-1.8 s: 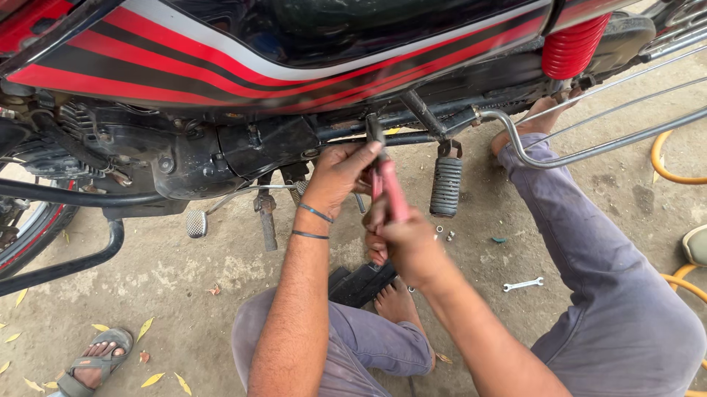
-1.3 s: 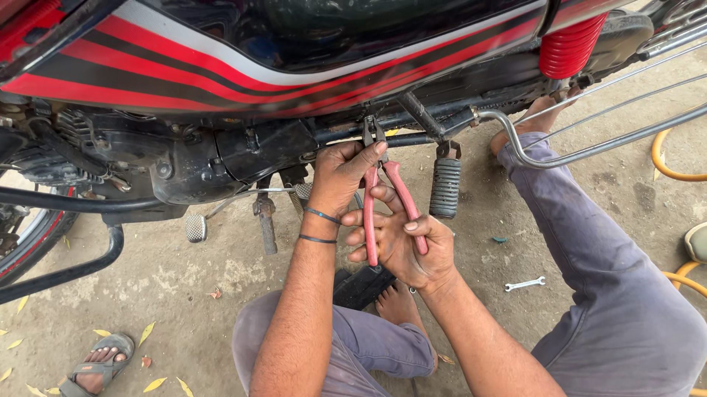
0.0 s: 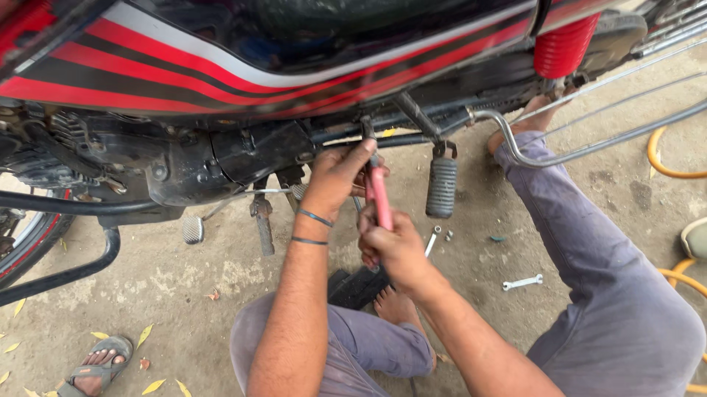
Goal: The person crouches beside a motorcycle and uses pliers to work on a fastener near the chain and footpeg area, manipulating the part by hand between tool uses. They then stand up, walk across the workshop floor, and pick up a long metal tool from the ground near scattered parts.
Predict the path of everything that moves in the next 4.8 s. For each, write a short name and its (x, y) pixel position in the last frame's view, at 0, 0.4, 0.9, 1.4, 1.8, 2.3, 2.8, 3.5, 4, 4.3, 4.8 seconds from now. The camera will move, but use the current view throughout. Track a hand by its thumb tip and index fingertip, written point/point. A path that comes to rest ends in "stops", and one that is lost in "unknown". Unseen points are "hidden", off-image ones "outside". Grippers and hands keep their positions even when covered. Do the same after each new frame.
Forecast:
right hand: (361, 233)/(360, 226) (411, 234)/(374, 203) (411, 237)/(368, 196) (413, 230)/(366, 189) (365, 227)/(360, 215) (367, 227)/(363, 217) (362, 226)/(365, 218) (401, 231)/(380, 211) (416, 232)/(376, 201) (420, 238)/(368, 196) (375, 235)/(369, 219)

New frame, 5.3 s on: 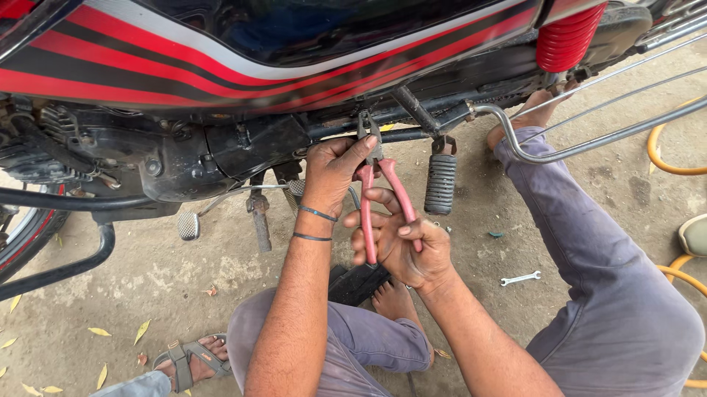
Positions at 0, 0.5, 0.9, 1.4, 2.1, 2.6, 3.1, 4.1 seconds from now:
right hand: (406, 231)/(364, 189) (367, 232)/(366, 215) (407, 229)/(373, 199) (401, 233)/(379, 212) (364, 232)/(358, 226) (360, 226)/(364, 225) (366, 235)/(366, 220) (411, 228)/(373, 202)

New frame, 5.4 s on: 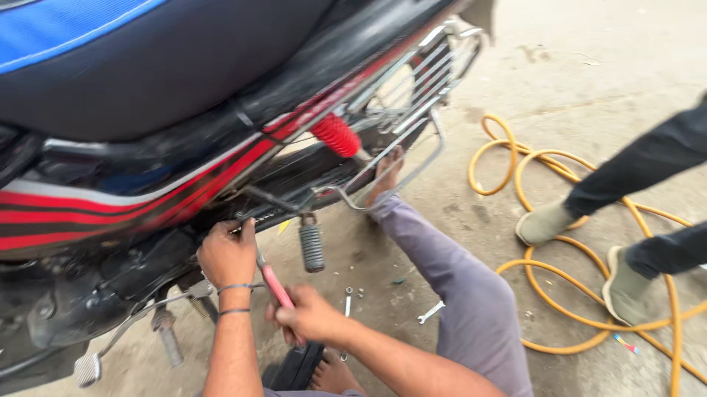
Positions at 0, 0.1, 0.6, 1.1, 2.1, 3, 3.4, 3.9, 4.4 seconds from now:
pink-handled pliers: (276, 287) (302, 312) (352, 332) (357, 335) (398, 201) (392, 186) (395, 182) (388, 188) (382, 244)
left hand: (252, 219)/(240, 227) (257, 219)/(239, 225) (239, 211)/(230, 221) (240, 207)/(230, 221) (297, 276)/(300, 280) (329, 304)/(331, 296) (338, 305)/(333, 295) (343, 304)/(336, 294) (342, 323)/(336, 311)
right hand: (283, 320)/(276, 319) (313, 345)/(306, 344) (357, 360)/(351, 361) (362, 360)/(355, 360) (404, 221)/(392, 205) (414, 206)/(394, 197) (407, 223)/(403, 187) (411, 207)/(386, 191) (394, 267)/(396, 269)

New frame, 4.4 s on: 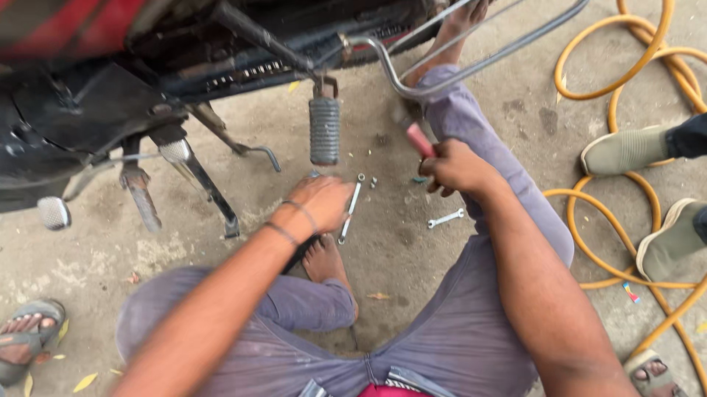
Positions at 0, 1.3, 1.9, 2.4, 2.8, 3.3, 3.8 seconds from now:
pink-handled pliers: (419, 139) (378, 214) stops
right hand: (423, 169)/(424, 170) outside/(457, 5) outside outside outside/(457, 4) outside outside

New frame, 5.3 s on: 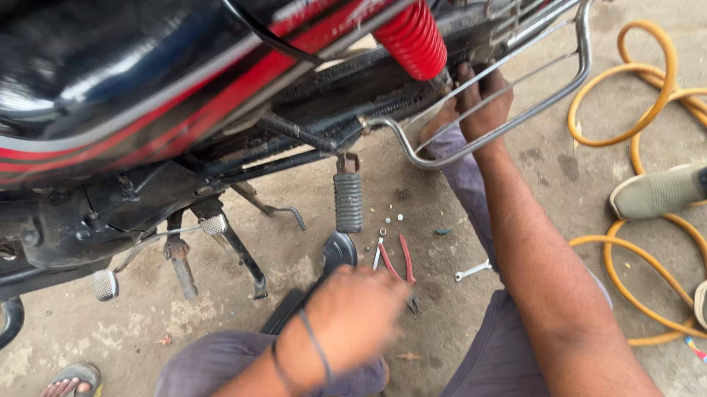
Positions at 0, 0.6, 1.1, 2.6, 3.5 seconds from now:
long black chain cover half: (353, 86) (353, 86) (353, 86) (465, 26) (453, 26)
left hand: (394, 331)/(397, 294) (419, 330)/(426, 300) (339, 276)/(333, 247) (371, 276)/(367, 249) (350, 82)/(334, 67)
right hand: (464, 69)/(467, 70) (460, 71)/(469, 72) (469, 72)/(473, 91) outside outside

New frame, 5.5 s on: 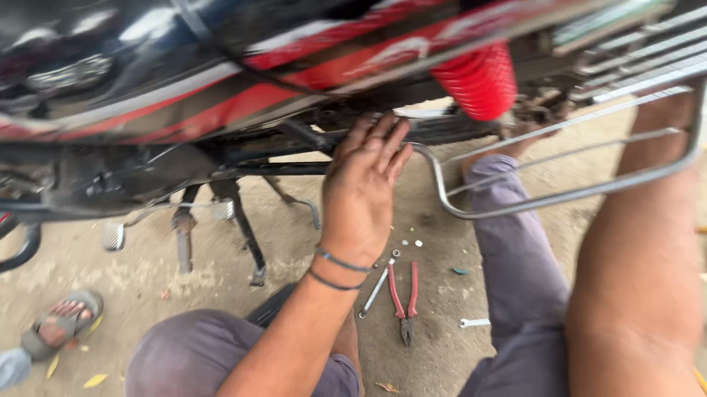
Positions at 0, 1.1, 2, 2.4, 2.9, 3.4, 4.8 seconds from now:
black chain cover half with rounded end: (274, 305) (274, 305) (274, 305) (274, 305) (293, 308) (312, 310) (289, 305)
long black chain cover half: (541, 61) (575, 69) (698, 109) (602, 313) (542, 218) hidden (415, 308)
left hand: (378, 150)/(379, 115) (484, 191)/(486, 175) (481, 191)/(488, 180) (482, 193)/(491, 178) (490, 227)/(489, 204) (324, 325)/(326, 293) (369, 335)/(389, 268)
right hand: outside outside/(675, 41) (694, 138)/outside outside (499, 387)/(518, 385) outside (449, 326)/(439, 283)

